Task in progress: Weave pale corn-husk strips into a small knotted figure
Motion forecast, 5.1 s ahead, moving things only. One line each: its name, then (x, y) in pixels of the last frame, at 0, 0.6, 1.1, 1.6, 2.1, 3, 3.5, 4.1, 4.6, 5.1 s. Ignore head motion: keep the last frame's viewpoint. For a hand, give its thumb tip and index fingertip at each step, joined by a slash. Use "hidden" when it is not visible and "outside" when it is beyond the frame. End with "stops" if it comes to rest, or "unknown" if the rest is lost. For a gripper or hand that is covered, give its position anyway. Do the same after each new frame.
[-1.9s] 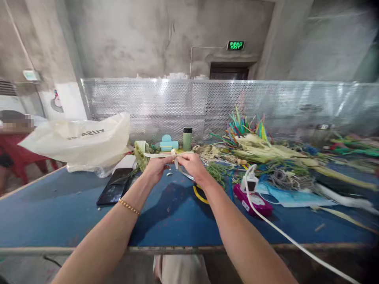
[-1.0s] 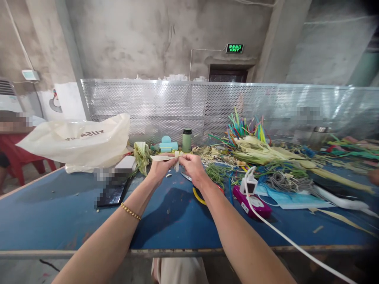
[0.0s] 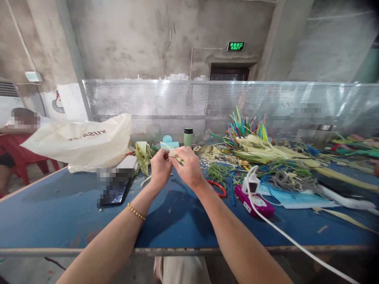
pale knotted corn-husk strips: (172, 156) (178, 150) (178, 152) (178, 152) (176, 153) (176, 155) (178, 158) stops
left hand: (172, 158)/(172, 158) (180, 156)/(177, 153) (179, 152)/(177, 157) (181, 155)/(177, 157) (176, 155)/(172, 156) (179, 158)/(176, 158) (183, 161)/(180, 157) (185, 163)/(182, 164) (184, 162)/(180, 166) (180, 161)/(176, 165)
right hand: (171, 157)/(168, 157) (179, 149)/(180, 151) (179, 151)/(179, 152) (179, 152)/(180, 154) (178, 157)/(178, 161) (179, 155)/(178, 156) (181, 157)/(182, 159) (182, 159)/(183, 160) (182, 158)/(183, 160) (186, 160)/(187, 161)

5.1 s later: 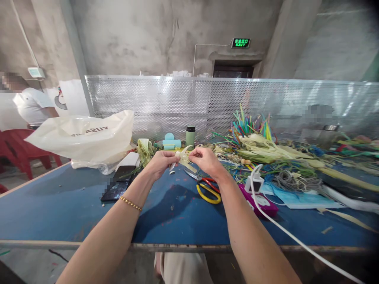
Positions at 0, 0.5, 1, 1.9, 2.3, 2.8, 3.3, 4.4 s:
pale knotted corn-husk strips: (181, 156) (181, 157) (175, 155) (180, 156) (181, 156) (183, 161) (183, 164) (183, 157)
left hand: (183, 159)/(180, 162) (183, 160)/(181, 162) (178, 157)/(174, 160) (185, 159)/(182, 160) (184, 158)/(181, 160) (185, 163)/(181, 167) (186, 171)/(177, 173) (187, 162)/(183, 163)
right hand: (189, 157)/(190, 159) (187, 158)/(187, 161) (189, 153)/(190, 155) (184, 154)/(183, 156) (185, 156)/(185, 160) (186, 158)/(183, 155) (182, 159)/(181, 160) (187, 156)/(187, 160)

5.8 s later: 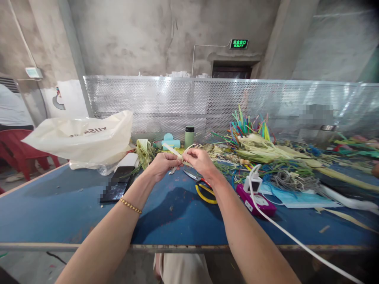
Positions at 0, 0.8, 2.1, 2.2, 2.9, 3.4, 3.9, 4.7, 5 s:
left hand: (185, 163)/(183, 163) (185, 161)/(183, 163) (180, 153)/(178, 154) (180, 152)/(177, 153) (187, 159)/(186, 160) (185, 159)/(183, 162) (186, 157)/(183, 160) (184, 157)/(182, 159) (186, 160)/(183, 163)
right hand: (183, 155)/(184, 158) (195, 145)/(192, 144) (182, 161)/(185, 166) (182, 162)/(185, 167) (186, 152)/(186, 157) (190, 148)/(190, 157) (185, 157)/(185, 161) (184, 150)/(185, 158) (183, 152)/(188, 158)

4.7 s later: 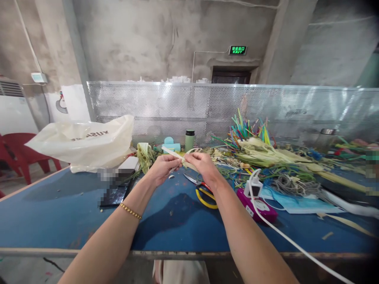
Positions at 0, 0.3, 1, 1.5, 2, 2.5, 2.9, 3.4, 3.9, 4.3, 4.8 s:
left hand: (185, 161)/(182, 163) (186, 164)/(183, 167) (189, 176)/(186, 177) (186, 168)/(181, 173) (186, 170)/(181, 173) (183, 166)/(180, 170) (181, 158)/(179, 159) (183, 160)/(181, 156) (184, 159)/(182, 161) (182, 156)/(178, 159) (179, 155)/(177, 158)
right hand: (185, 155)/(185, 162) (183, 157)/(188, 162) (181, 165)/(183, 167) (184, 160)/(183, 168) (187, 168)/(185, 168) (184, 165)/(185, 166) (194, 149)/(195, 151) (184, 162)/(184, 167) (181, 159)/(183, 163) (178, 158)/(182, 165) (177, 160)/(180, 165)

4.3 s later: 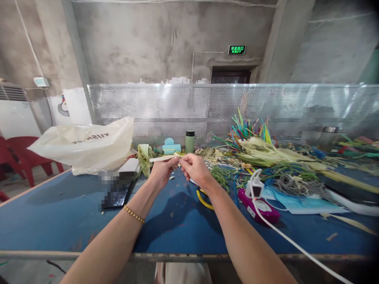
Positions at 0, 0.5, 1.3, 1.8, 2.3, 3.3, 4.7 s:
left hand: (181, 157)/(177, 160) (179, 156)/(176, 159) (183, 160)/(181, 163) (182, 159)/(180, 163) (184, 160)/(185, 162) (187, 160)/(184, 163) (186, 164)/(183, 167)
right hand: (177, 159)/(182, 165) (177, 161)/(180, 166) (184, 158)/(184, 162) (183, 156)/(182, 160) (184, 153)/(181, 155) (183, 155)/(187, 161) (184, 156)/(187, 164)

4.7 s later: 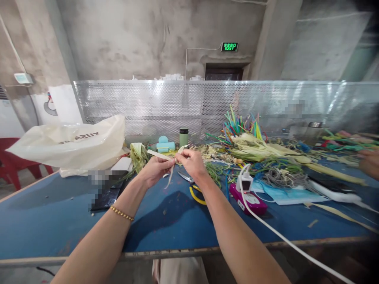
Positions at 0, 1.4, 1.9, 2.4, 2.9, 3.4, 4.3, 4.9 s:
left hand: (178, 161)/(175, 165) (179, 164)/(179, 164) (179, 164)/(177, 161) (177, 163)/(176, 162) (177, 159)/(177, 159) (178, 163)/(180, 161) (179, 160)/(177, 159) (179, 157)/(182, 158)
right hand: (176, 154)/(179, 162) (178, 163)/(176, 164) (177, 164)/(180, 165) (177, 162)/(181, 163) (181, 158)/(181, 159) (177, 160)/(173, 164) (175, 160)/(173, 164) (183, 153)/(185, 158)

